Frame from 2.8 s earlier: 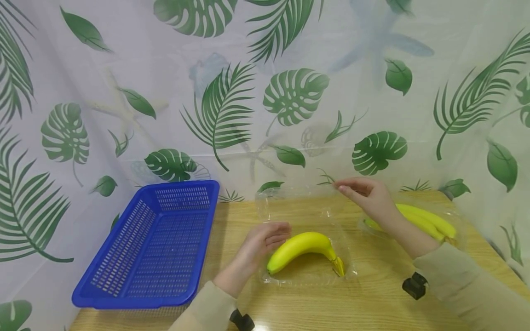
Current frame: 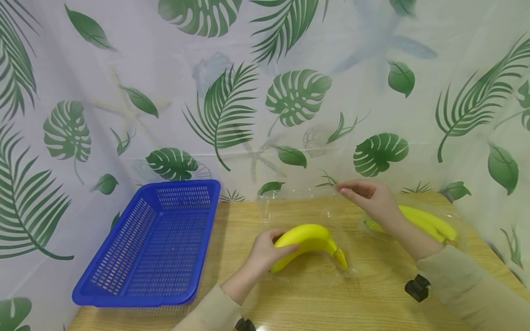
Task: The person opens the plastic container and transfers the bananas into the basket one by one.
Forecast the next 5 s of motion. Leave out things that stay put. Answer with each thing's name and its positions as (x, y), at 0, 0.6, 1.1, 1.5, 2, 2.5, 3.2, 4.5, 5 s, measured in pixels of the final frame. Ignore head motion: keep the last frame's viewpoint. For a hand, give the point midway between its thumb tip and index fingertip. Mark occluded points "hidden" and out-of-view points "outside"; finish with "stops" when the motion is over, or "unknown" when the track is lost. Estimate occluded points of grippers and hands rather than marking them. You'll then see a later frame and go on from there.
yellow banana bunch: (309, 238) (308, 237) (304, 235) (298, 234) (288, 230) (274, 223) (252, 215) (211, 199) (194, 198)
left hand: (301, 233) (301, 231) (297, 230) (292, 228) (282, 225) (269, 218) (250, 211) (214, 195) (198, 192)

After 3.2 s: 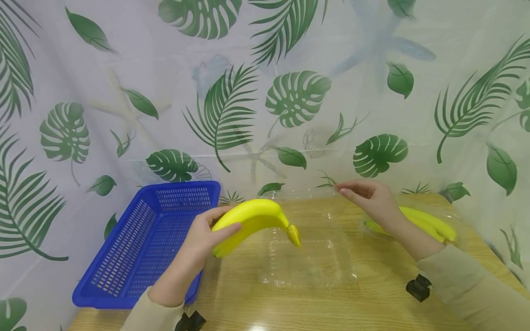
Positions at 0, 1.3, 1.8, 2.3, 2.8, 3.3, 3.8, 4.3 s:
yellow banana bunch: (253, 216) (212, 199) (194, 198) (181, 200) (169, 199) (163, 200) (165, 207) (172, 217)
left hand: (251, 212) (214, 196) (198, 193) (185, 195) (174, 195) (168, 195) (169, 201) (179, 208)

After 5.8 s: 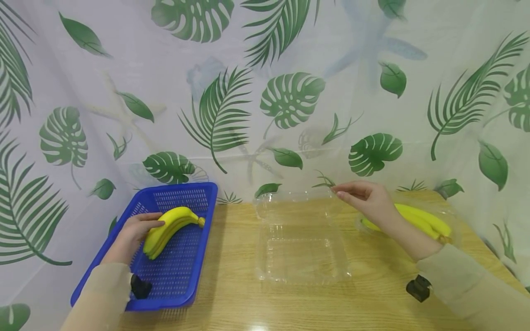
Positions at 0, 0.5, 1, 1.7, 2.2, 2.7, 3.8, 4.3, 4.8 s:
left hand: (178, 215) (173, 212) (175, 203) (197, 191) (220, 190) (238, 193) (264, 195) (269, 200) (269, 208)
right hand: (337, 190) (337, 190) (337, 190) (336, 190) (337, 191) (336, 191) (337, 194) (337, 198) (338, 207)

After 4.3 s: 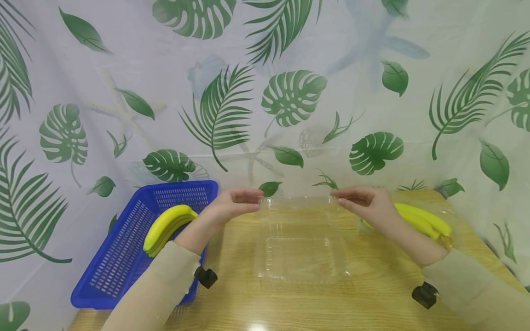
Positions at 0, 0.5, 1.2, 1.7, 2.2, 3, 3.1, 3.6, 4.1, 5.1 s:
clear plastic clamshell container: (301, 241) (301, 242) (303, 246) (303, 244) (304, 239) (301, 231) (300, 229) (297, 224) (293, 221) (292, 216)
left hand: (269, 198) (270, 207) (271, 223) (271, 228) (276, 233) (274, 224) (273, 222) (271, 217) (268, 212) (267, 206)
right hand: (338, 196) (339, 205) (343, 224) (342, 233) (342, 236) (336, 228) (334, 228) (331, 221) (326, 215) (324, 207)

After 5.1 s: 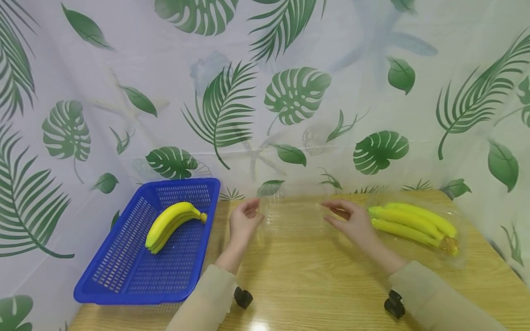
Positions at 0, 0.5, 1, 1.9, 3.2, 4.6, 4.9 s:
left hand: (269, 204) (274, 198) (288, 195) (318, 196) (347, 204) (367, 213) (365, 214)
right hand: (327, 206) (331, 204) (344, 203) (370, 200) (434, 195) (457, 220) (454, 222)

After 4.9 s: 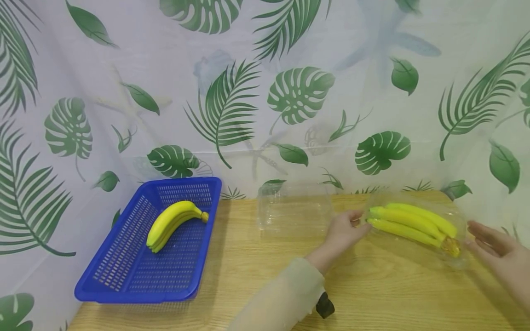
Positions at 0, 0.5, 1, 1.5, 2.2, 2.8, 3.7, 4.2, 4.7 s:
clear plastic clamshell container: (416, 227) (414, 228) (412, 232) (410, 237) (407, 245) (401, 257) (382, 266) (369, 268) (354, 269)
yellow banana bunch: (414, 222) (414, 223) (411, 228) (409, 233) (406, 243) (401, 254) (383, 263) (370, 265) (356, 266)
left hand: (367, 214) (366, 216) (362, 222) (359, 226) (356, 238) (351, 251) (332, 266) (321, 271) (309, 272)
right hand: (455, 222) (455, 226) (454, 230) (451, 235) (450, 244) (443, 251) (425, 258) (411, 260) (396, 260)

